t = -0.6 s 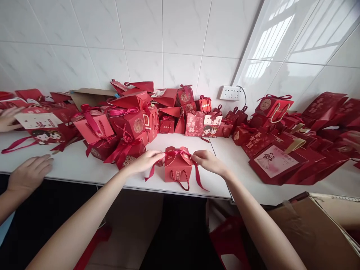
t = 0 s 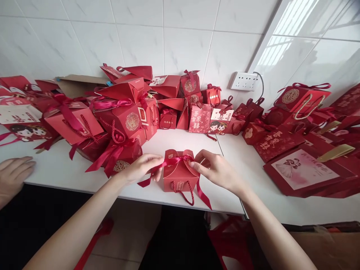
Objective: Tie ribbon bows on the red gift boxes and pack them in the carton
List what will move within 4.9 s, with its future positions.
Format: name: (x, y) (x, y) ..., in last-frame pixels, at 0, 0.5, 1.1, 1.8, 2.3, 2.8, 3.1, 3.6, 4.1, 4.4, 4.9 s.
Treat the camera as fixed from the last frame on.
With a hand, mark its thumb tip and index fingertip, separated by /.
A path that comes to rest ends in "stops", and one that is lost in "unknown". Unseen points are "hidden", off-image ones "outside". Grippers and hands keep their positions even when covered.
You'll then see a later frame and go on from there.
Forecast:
red gift box with gold characters and ribbon: (180, 172) (180, 170) (181, 171) (185, 185) (185, 188) (185, 187) (185, 187) (185, 187) (184, 188) (183, 189) (184, 186)
left hand: (166, 161)/(158, 172) (162, 163)/(152, 174) (158, 168)/(147, 180) (161, 172)/(165, 171) (182, 164)/(183, 169) (185, 161)/(184, 162) (183, 173)/(184, 172) (185, 165)/(187, 173) (182, 164)/(182, 177) (181, 167)/(180, 182) (171, 170)/(165, 185)
right hand: (192, 162)/(197, 166) (199, 160)/(205, 172) (206, 165)/(207, 173) (188, 168)/(181, 170) (188, 165)/(185, 167) (186, 167)/(199, 163) (187, 167)/(194, 166) (189, 165)/(193, 167) (194, 176)/(192, 176) (193, 172)/(191, 179) (205, 174)/(204, 180)

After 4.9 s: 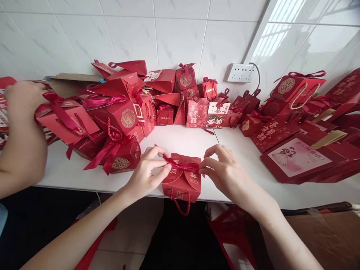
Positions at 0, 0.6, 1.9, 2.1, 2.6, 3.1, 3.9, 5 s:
left hand: (169, 164)/(163, 179) (173, 167)/(169, 175) (171, 166)/(164, 171) (175, 163)/(173, 164) (186, 168)/(184, 171) (186, 168)/(186, 166) (172, 157)/(169, 159) (166, 161)/(161, 174)
right hand: (202, 166)/(202, 171) (191, 174)/(199, 184) (212, 166)/(211, 171) (195, 141)/(194, 152) (201, 145)/(201, 159) (194, 147)/(197, 151) (197, 167)/(205, 184) (208, 168)/(208, 179)

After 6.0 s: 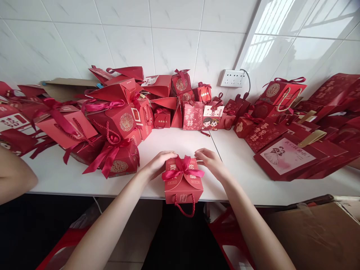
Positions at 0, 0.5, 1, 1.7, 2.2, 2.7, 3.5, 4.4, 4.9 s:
red gift box with gold characters and ribbon: (183, 181) (191, 171) (197, 168) (207, 187) (235, 209) hidden hidden outside outside
left hand: (179, 156)/(173, 161) (175, 203)/(179, 206) (187, 159)/(179, 161) (186, 170)/(181, 175) (241, 250)/(257, 258) (209, 161)/(208, 164) outside outside outside
right hand: (193, 152)/(195, 157) (217, 173)/(223, 159) (203, 180)/(210, 145) (207, 206)/(221, 159) (220, 216)/(250, 172) (261, 252)/(334, 206) unknown

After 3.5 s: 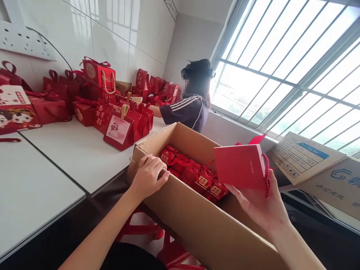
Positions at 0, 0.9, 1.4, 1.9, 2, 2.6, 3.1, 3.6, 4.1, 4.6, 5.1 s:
red gift box with gold characters and ribbon: (241, 166) (191, 179) (185, 183) (181, 176) hidden hidden hidden hidden hidden hidden hidden
left hand: (166, 171)/(165, 172) (166, 172)/(167, 172) (165, 172)/(167, 172) (161, 176)/(165, 166) (148, 177)/(153, 168) unknown
right hand: (263, 166)/(244, 161) (192, 189)/(198, 176) (183, 194)/(189, 185) (183, 170)/(188, 172) (180, 169)/(189, 167) unknown

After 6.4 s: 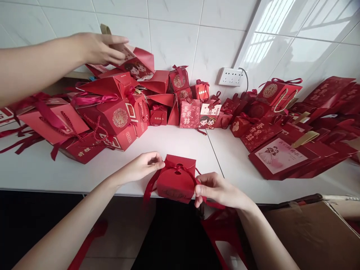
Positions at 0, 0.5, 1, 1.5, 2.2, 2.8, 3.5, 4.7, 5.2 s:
left hand: (169, 163)/(161, 168) (166, 165)/(157, 169) (164, 166)/(154, 177) (163, 166)/(151, 177) (159, 174)/(149, 185) (163, 166)/(163, 165) (177, 161)/(181, 164) (177, 163)/(177, 168) (177, 158)/(181, 169)
right hand: (192, 186)/(198, 198) (201, 163)/(205, 176) (198, 172)/(201, 173) (200, 162)/(196, 161) (199, 174)/(206, 183) (180, 163)/(179, 168) (179, 164)/(176, 165) (179, 161)/(184, 165) (186, 164)/(186, 164)

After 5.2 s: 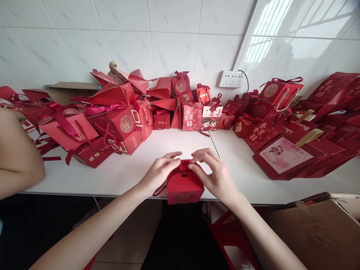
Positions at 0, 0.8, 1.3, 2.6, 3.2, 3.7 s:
left hand: (181, 159)/(185, 170) (171, 164)/(172, 172) (171, 170)/(169, 179) (177, 165)/(177, 169) (187, 172)/(186, 174) (186, 174)/(190, 169)
right hand: (190, 165)/(190, 164) (208, 166)/(199, 172) (193, 169)/(202, 182) (204, 162)/(198, 174) (201, 156)/(199, 161) (180, 154)/(185, 149)

